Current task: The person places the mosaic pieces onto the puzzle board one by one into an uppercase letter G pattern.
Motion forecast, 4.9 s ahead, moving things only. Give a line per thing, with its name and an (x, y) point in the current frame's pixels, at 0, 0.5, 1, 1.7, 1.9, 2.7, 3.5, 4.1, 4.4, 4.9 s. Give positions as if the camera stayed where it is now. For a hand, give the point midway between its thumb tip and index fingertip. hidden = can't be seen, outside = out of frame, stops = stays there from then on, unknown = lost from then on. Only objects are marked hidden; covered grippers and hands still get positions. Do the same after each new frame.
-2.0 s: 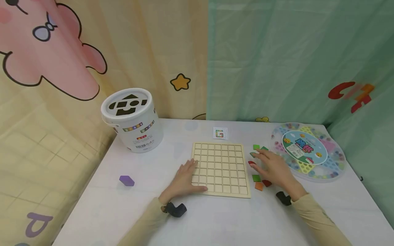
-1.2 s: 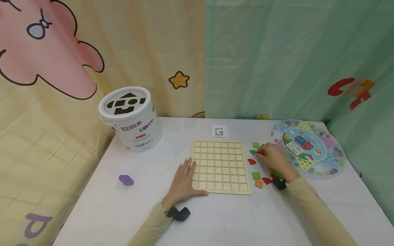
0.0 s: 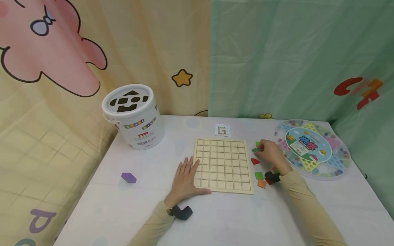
dark green quarter-circle tile: (255, 150) (244, 148) (227, 149) (214, 148) (211, 148) (208, 148) stops
right hand: (256, 152) (243, 147) (227, 148) (214, 148) (211, 147) (207, 146) (207, 147) (207, 147) (210, 148) (236, 149)

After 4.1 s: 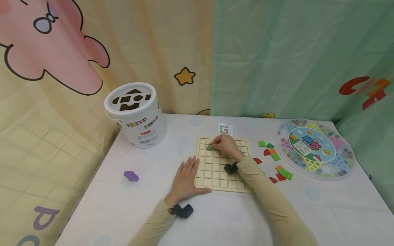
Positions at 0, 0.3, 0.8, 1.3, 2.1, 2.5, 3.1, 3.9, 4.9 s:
light green square tile: (262, 144) (262, 144) (262, 144) (262, 144) (262, 144) (262, 144) (261, 146) (237, 144) (216, 147)
right hand: (209, 146) (212, 147) (239, 148) (262, 145) (263, 144) (262, 145) (263, 147) (237, 146) (216, 147)

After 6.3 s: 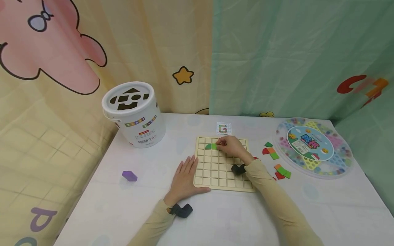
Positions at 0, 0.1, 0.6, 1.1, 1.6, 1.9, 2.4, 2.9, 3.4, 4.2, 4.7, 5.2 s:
orange square tile: (271, 150) (271, 150) (271, 150) (271, 150) (270, 150) (270, 150) (267, 150) (267, 150) (267, 150) (257, 145) (233, 147) (224, 146)
right hand: (215, 146) (216, 146) (236, 142) (265, 145) (270, 153) (271, 154) (269, 153) (268, 153) (268, 151) (256, 145) (233, 147) (223, 146)

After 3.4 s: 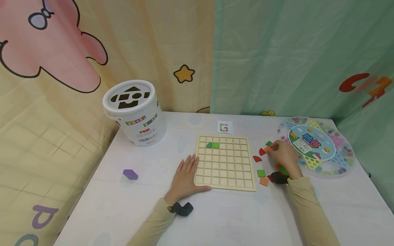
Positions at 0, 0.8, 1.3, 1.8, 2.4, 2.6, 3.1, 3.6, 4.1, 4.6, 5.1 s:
orange square tile: (268, 149) (258, 144) (234, 146) (225, 146) stops
right hand: (269, 151) (257, 145) (234, 146) (224, 145) (223, 145) (223, 144) (223, 144) (223, 145) (225, 146) (251, 141) (269, 149)

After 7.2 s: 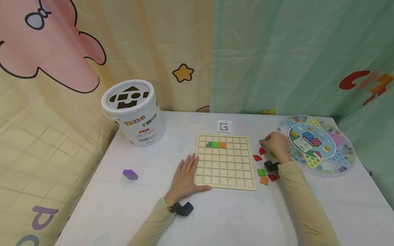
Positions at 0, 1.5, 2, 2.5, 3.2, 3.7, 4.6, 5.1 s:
dark green quarter-circle tile: (262, 141) (252, 140) (235, 144) (230, 145) stops
right hand: (263, 142) (253, 142) (235, 144) (230, 144) (230, 145) (230, 146) (264, 148) (274, 155)

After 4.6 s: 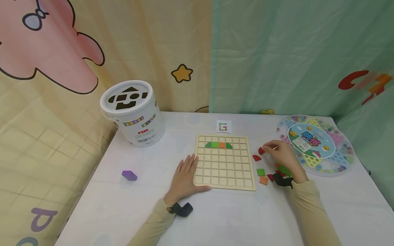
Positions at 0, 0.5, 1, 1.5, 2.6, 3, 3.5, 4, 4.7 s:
light green square tile: (275, 154) (275, 154) (274, 153) (274, 153) (271, 157) (270, 156) (249, 151) (219, 152) (208, 150)
right hand: (263, 148) (273, 155) (275, 156) (275, 156) (271, 159) (270, 157) (249, 151) (219, 153) (207, 150)

